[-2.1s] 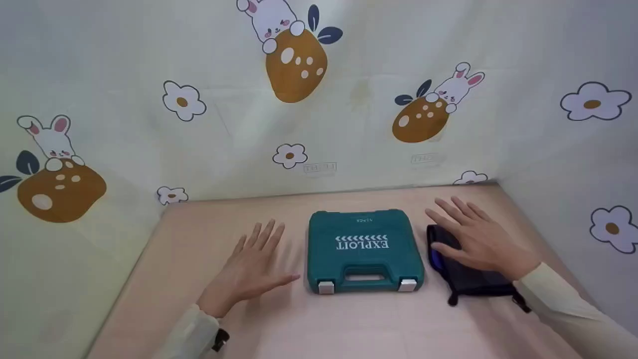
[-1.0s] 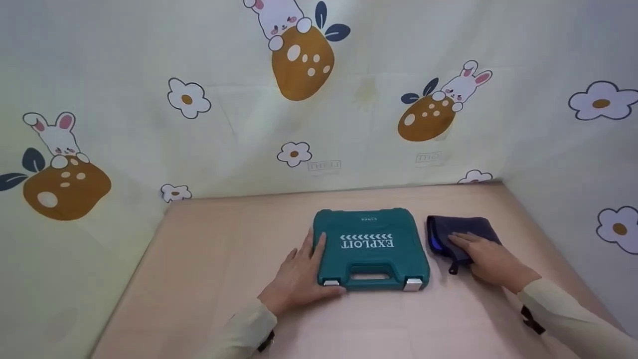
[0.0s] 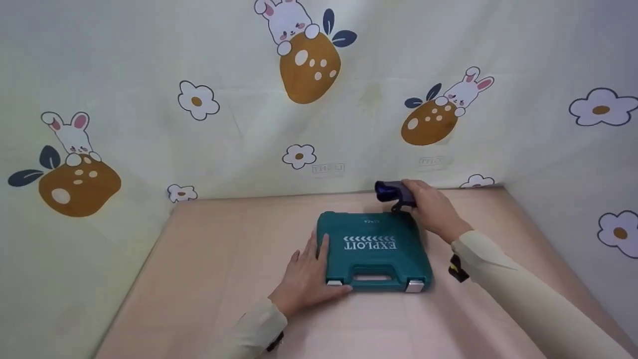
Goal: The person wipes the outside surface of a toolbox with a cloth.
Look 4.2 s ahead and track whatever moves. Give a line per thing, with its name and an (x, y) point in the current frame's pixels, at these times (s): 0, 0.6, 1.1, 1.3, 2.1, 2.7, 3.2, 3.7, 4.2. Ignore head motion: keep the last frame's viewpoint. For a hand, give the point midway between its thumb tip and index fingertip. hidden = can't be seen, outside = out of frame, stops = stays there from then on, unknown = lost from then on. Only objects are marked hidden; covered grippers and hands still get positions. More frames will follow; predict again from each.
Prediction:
dark navy folded cloth: (401, 195) (376, 198) (345, 206) (347, 208) (348, 212) (342, 210) (345, 208) (367, 206) (384, 205)
right hand: (401, 196) (370, 198) (337, 204) (330, 208) (326, 213) (320, 214) (328, 214) (350, 216) (367, 216)

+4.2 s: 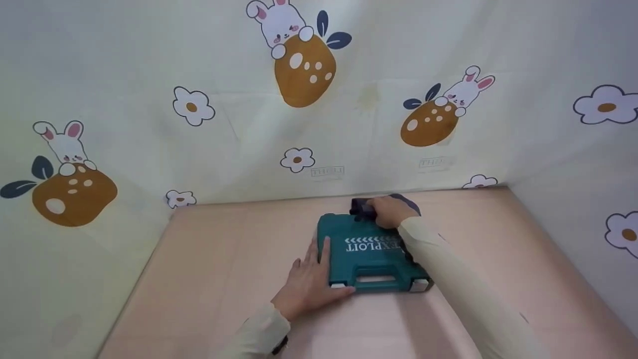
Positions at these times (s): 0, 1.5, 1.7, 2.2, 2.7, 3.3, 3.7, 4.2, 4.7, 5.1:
dark navy folded cloth: (385, 208) (401, 211) (404, 211) (411, 213) (417, 217) (424, 223) (427, 227) (431, 233) (438, 246) (440, 252)
right hand: (367, 219) (390, 210) (393, 210) (401, 210) (408, 215) (415, 220) (418, 224) (421, 233) (427, 245) (429, 249)

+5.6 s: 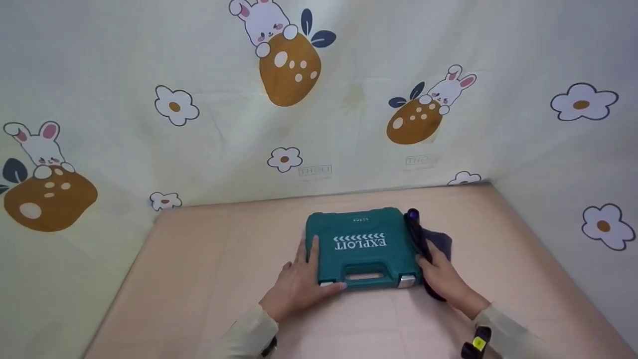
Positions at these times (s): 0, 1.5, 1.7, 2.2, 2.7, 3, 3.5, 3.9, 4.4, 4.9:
dark navy folded cloth: (428, 251) (418, 226) (402, 211) (353, 201) (327, 219) (325, 221) (327, 222) (333, 222) (344, 220) (349, 221)
right hand: (415, 247) (414, 216) (396, 204) (343, 191) (306, 223) (308, 236) (315, 238) (328, 237) (344, 236) (350, 236)

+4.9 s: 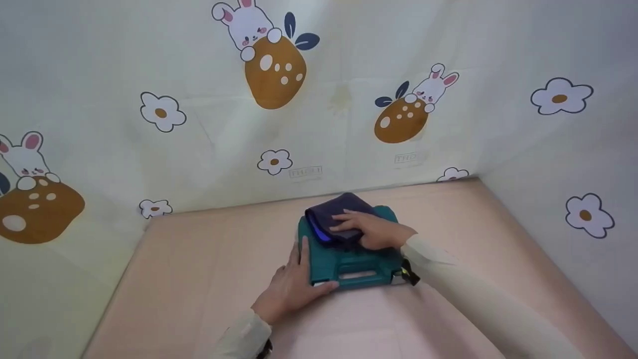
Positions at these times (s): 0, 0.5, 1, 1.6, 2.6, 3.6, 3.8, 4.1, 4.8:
dark navy folded cloth: (341, 220) (351, 218) (369, 214) (379, 214) (387, 227) (391, 238) (389, 238) (381, 239) (344, 247)
right hand: (343, 235) (353, 234) (368, 230) (377, 230) (381, 242) (377, 254) (373, 254) (362, 255) (325, 263)

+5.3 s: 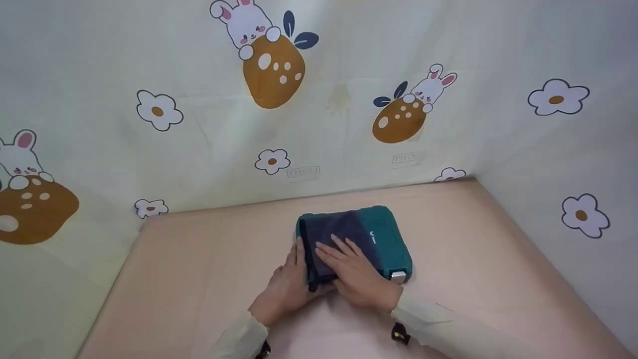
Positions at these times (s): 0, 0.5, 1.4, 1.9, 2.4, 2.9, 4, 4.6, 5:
dark navy folded cloth: (340, 247) (339, 253) (353, 266) (364, 268) (375, 265) (378, 262) (375, 256) (329, 285) (333, 293)
right hand: (321, 266) (322, 272) (355, 288) (374, 287) (386, 282) (389, 278) (380, 272) (328, 307) (324, 317)

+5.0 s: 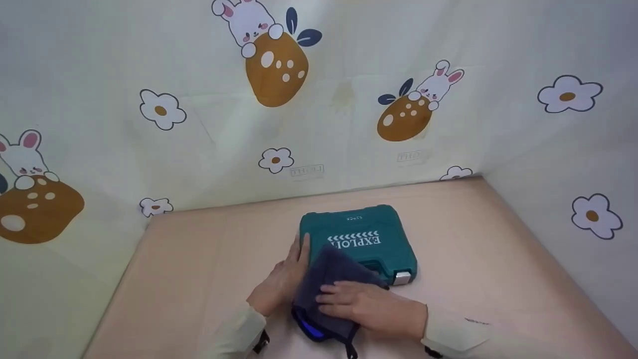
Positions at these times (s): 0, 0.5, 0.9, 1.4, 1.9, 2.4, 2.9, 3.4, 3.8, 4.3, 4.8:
dark navy folded cloth: (337, 293) (335, 299) (345, 299) (364, 296) (375, 294) (395, 292) (421, 289) (450, 254) (434, 217) (379, 211) (346, 214)
left hand: (310, 257) (312, 254) (311, 254) (314, 254) (314, 253) (314, 253) (315, 254) (314, 253) (313, 252) (322, 219) (324, 195)
right hand: (327, 317) (328, 321) (340, 318) (359, 315) (372, 312) (393, 310) (420, 304) (449, 260) (441, 209) (387, 203) (346, 202)

